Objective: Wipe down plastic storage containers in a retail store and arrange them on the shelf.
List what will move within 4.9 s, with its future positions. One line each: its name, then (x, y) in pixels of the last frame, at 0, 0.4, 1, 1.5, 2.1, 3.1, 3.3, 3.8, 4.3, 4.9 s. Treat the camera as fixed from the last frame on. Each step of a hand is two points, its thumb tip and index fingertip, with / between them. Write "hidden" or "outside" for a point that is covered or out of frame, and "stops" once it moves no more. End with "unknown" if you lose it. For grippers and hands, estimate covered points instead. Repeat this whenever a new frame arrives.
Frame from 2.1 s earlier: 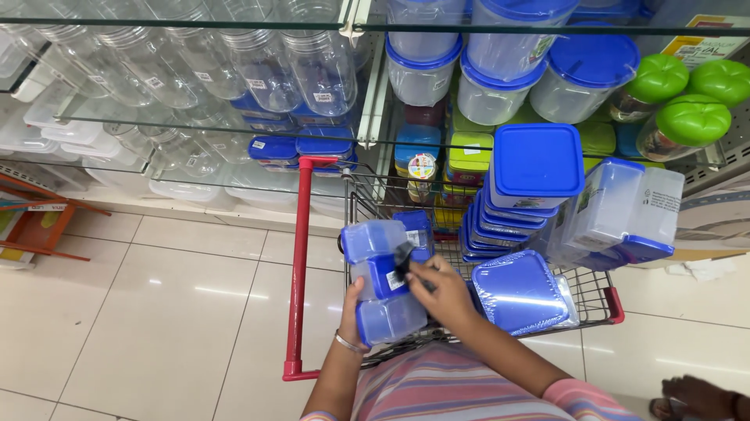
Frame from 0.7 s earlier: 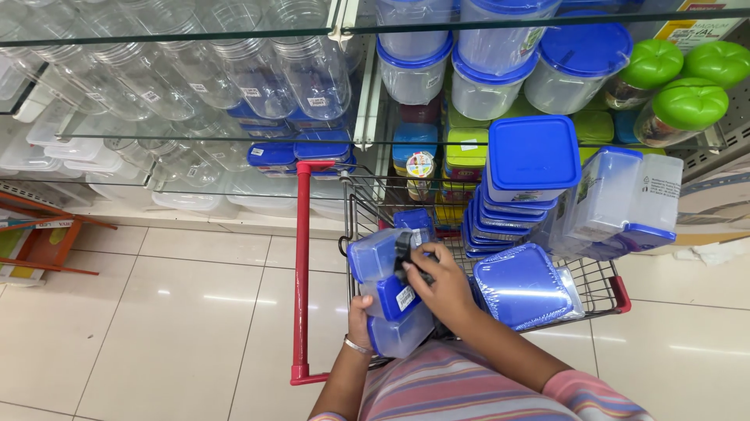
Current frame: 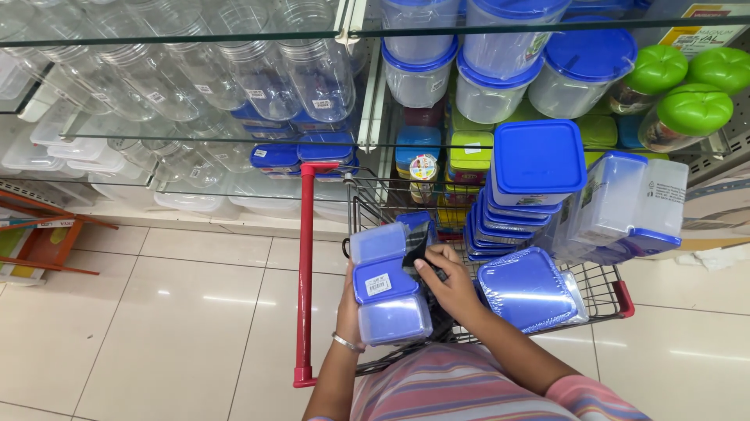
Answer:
three-pack of small blue-lidded containers: (387, 284) (392, 282) (419, 272) (404, 286) (403, 285) (378, 264) (385, 263) (395, 245) (406, 64) outside
dark plaid cloth: (417, 248) (422, 249) (448, 228) (434, 246) (430, 252) (428, 282) (430, 278) (444, 306) stops
left hand: (355, 270)/(360, 250) (372, 283)/(390, 277) (395, 274)/(405, 262) (384, 284)/(411, 274) (377, 282)/(406, 273) (348, 270)/(372, 252) (355, 271)/(381, 255) (385, 278)/(391, 254) (375, 116)/(336, 79) outside
right hand: (418, 265)/(417, 254) (424, 263)/(426, 254) (443, 246)/(435, 239) (432, 254)/(436, 247) (429, 265)/(431, 256) (426, 286)/(423, 274) (428, 285)/(431, 271) (436, 280)/(453, 241) (440, 125)/(506, 34) outside

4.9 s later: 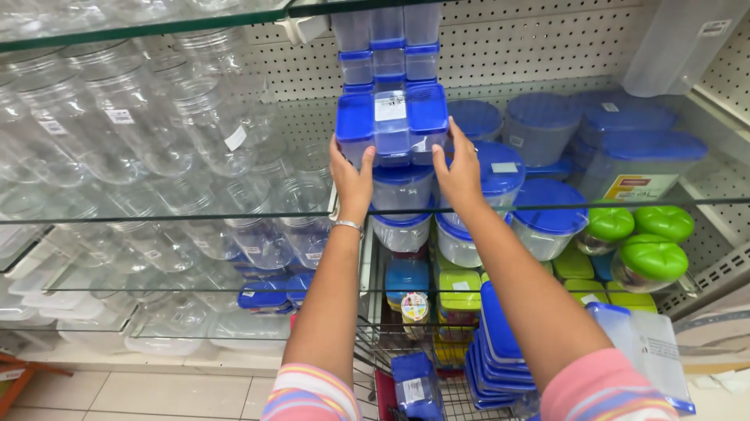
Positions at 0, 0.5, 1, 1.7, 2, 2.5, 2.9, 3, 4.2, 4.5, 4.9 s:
three-pack of small blue-lidded containers: (415, 387) (415, 387) (415, 387) (415, 387) (415, 387) (399, 312) (404, 306) (404, 305) outside hidden hidden
dark plaid cloth: outside outside outside outside (419, 392) (429, 361) (426, 359) (428, 360) (400, 404) (417, 384) (388, 418)
left hand: (378, 149)/(335, 133) (373, 154)/(347, 128) (376, 159)/(345, 127) (398, 300)/(390, 289) (409, 390)/(401, 384) (414, 379)/(404, 375) (417, 374)/(402, 368) (418, 372)/(403, 365) (373, 416)/(383, 386) outside/(407, 402) (383, 414)/(411, 410)
right hand: (434, 146)/(455, 116) (436, 153)/(447, 127) (429, 158)/(442, 127) (408, 311)/(414, 296) (421, 390)/(438, 363) (441, 369)/(447, 372) (437, 375)/(441, 386) (438, 376)/(442, 385) outside/(405, 411) (423, 384)/(422, 355) outside/(399, 408)

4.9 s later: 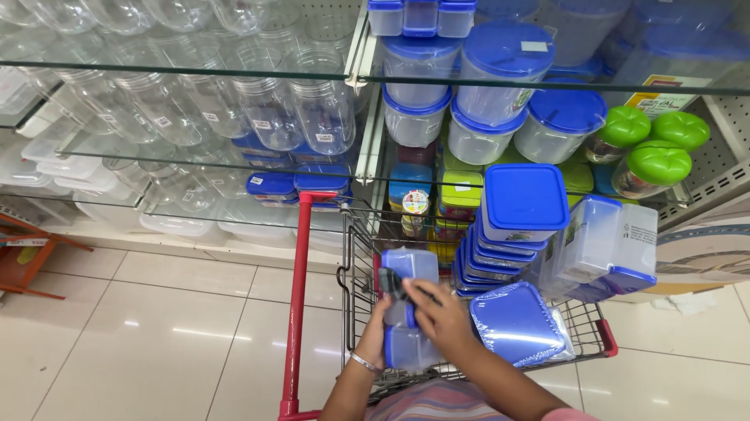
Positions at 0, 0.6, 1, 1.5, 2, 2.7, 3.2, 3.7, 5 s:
three-pack of small blue-lidded containers: (408, 309) (400, 296) (376, 280) (400, 300) (399, 301) (401, 300) (394, 291) (411, 292) (378, 284)
dark plaid cloth: (395, 284) (438, 292) (421, 319) (415, 278) (435, 306) (428, 316) (403, 327) (409, 332) (409, 310)
left hand: (386, 294)/(410, 295) (362, 285)/(397, 280) (334, 279)/(371, 265) (373, 295)/(407, 291) (355, 291)/(391, 279) (374, 291)/(399, 292) (364, 286)/(393, 281) (375, 294)/(406, 295) (335, 277)/(368, 264)
right hand: (417, 307)/(404, 281) (421, 293)/(418, 274) (417, 326)/(409, 301) (417, 287)/(416, 263) (430, 279)/(425, 258) (418, 312)/(414, 296) (411, 348)/(401, 332) (413, 325)/(408, 314) (409, 325)/(398, 305)

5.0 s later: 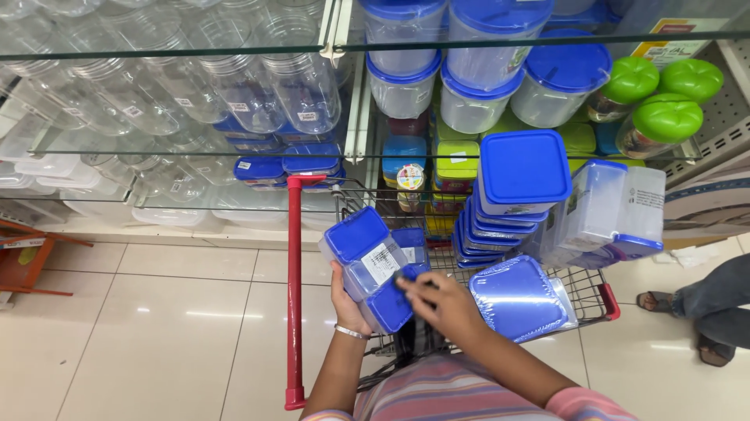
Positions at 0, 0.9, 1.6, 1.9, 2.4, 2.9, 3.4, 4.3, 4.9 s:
three-pack of small blue-lidded containers: (373, 270) (379, 247) outside outside outside outside outside hidden hidden
three-pack of small blue-lidded containers: (409, 249) (409, 249) (409, 249) (409, 249) (409, 249) (409, 249) (409, 249) (409, 249) (393, 219)
dark plaid cloth: (407, 292) (424, 337) hidden hidden hidden hidden hidden (424, 292) (418, 291)
left hand: (330, 263)/(364, 247) (339, 262)/(353, 240) outside outside outside outside outside (402, 308)/(400, 283) (404, 319)/(409, 276)
right hand: (408, 307)/(396, 288) (403, 308)/(447, 235) outside outside outside outside outside (417, 307)/(440, 280) (421, 309)/(433, 297)

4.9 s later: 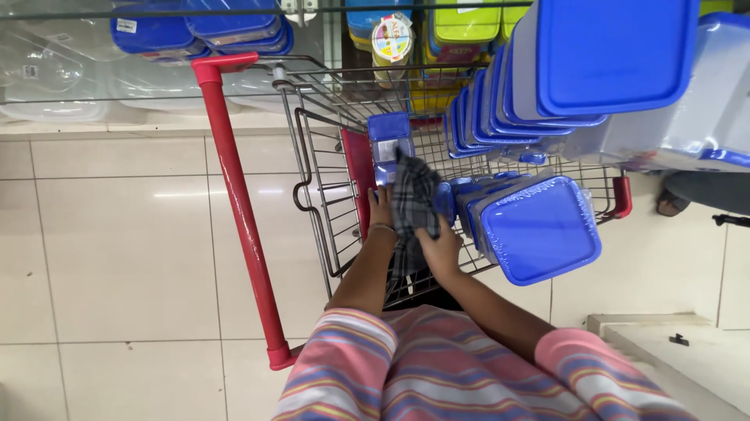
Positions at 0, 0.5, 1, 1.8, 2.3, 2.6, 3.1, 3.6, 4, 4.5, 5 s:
three-pack of small blue-lidded containers: (390, 152) (396, 162) (379, 184) (357, 214) (393, 250) (387, 263) (365, 232) (387, 250) (376, 223) (359, 249) (397, 256)
dark plaid cloth: (414, 205) (393, 214) (335, 253) (348, 269) (406, 194) (347, 253) (405, 227) (414, 202) (392, 271) (387, 240) (400, 203)
left hand: (397, 230)/(401, 183) (391, 182)/(394, 178) (342, 206)/(369, 198) (303, 225)/(353, 204) (361, 240)/(389, 215) (354, 266)/(378, 211) (310, 220)/(347, 200) (355, 240)/(379, 224) (342, 224)/(364, 205) (309, 251)/(357, 220) (346, 234)/(389, 216)
right hand: (419, 229)/(432, 213) (424, 242)/(430, 213) (389, 284)/(395, 256) (368, 320)/(360, 278) (407, 241)/(413, 201) (371, 298)/(357, 267) (418, 247)/(412, 202) (411, 210)/(406, 178) (404, 289)/(388, 258) (394, 264)/(385, 235) (408, 218)/(406, 187)

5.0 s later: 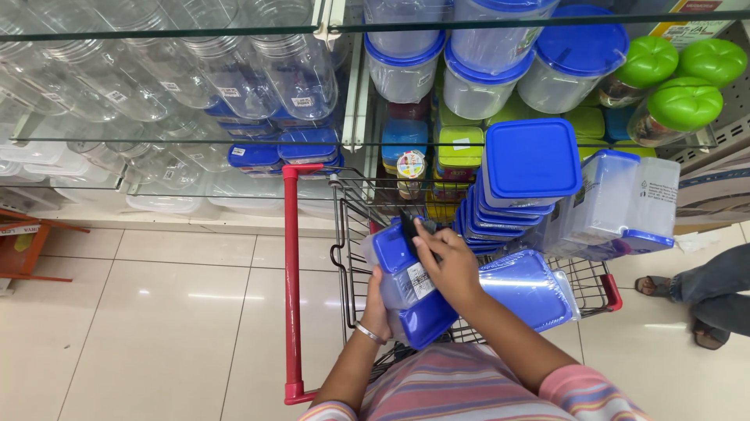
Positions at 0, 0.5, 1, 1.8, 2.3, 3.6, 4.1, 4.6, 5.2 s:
three-pack of small blue-lidded containers: (410, 284) (391, 274) (391, 265) (395, 278) (417, 291) (395, 268) (413, 66) outside outside
dark plaid cloth: (411, 232) (408, 253) (423, 251) (413, 287) (416, 243) (424, 326) (434, 293) hidden hidden
left hand: (372, 266)/(405, 259) (353, 262)/(389, 254) (344, 255)/(382, 242) (364, 254)/(387, 250) (387, 264)/(416, 258) (357, 242)/(376, 249) (372, 114)/(325, 87) outside outside
right hand: (417, 242)/(415, 221) (404, 278)/(398, 254) (432, 261)/(423, 252) (419, 304)/(410, 282) (427, 242)/(425, 221) (412, 316)/(438, 261) (496, 72)/(513, 51) outside outside

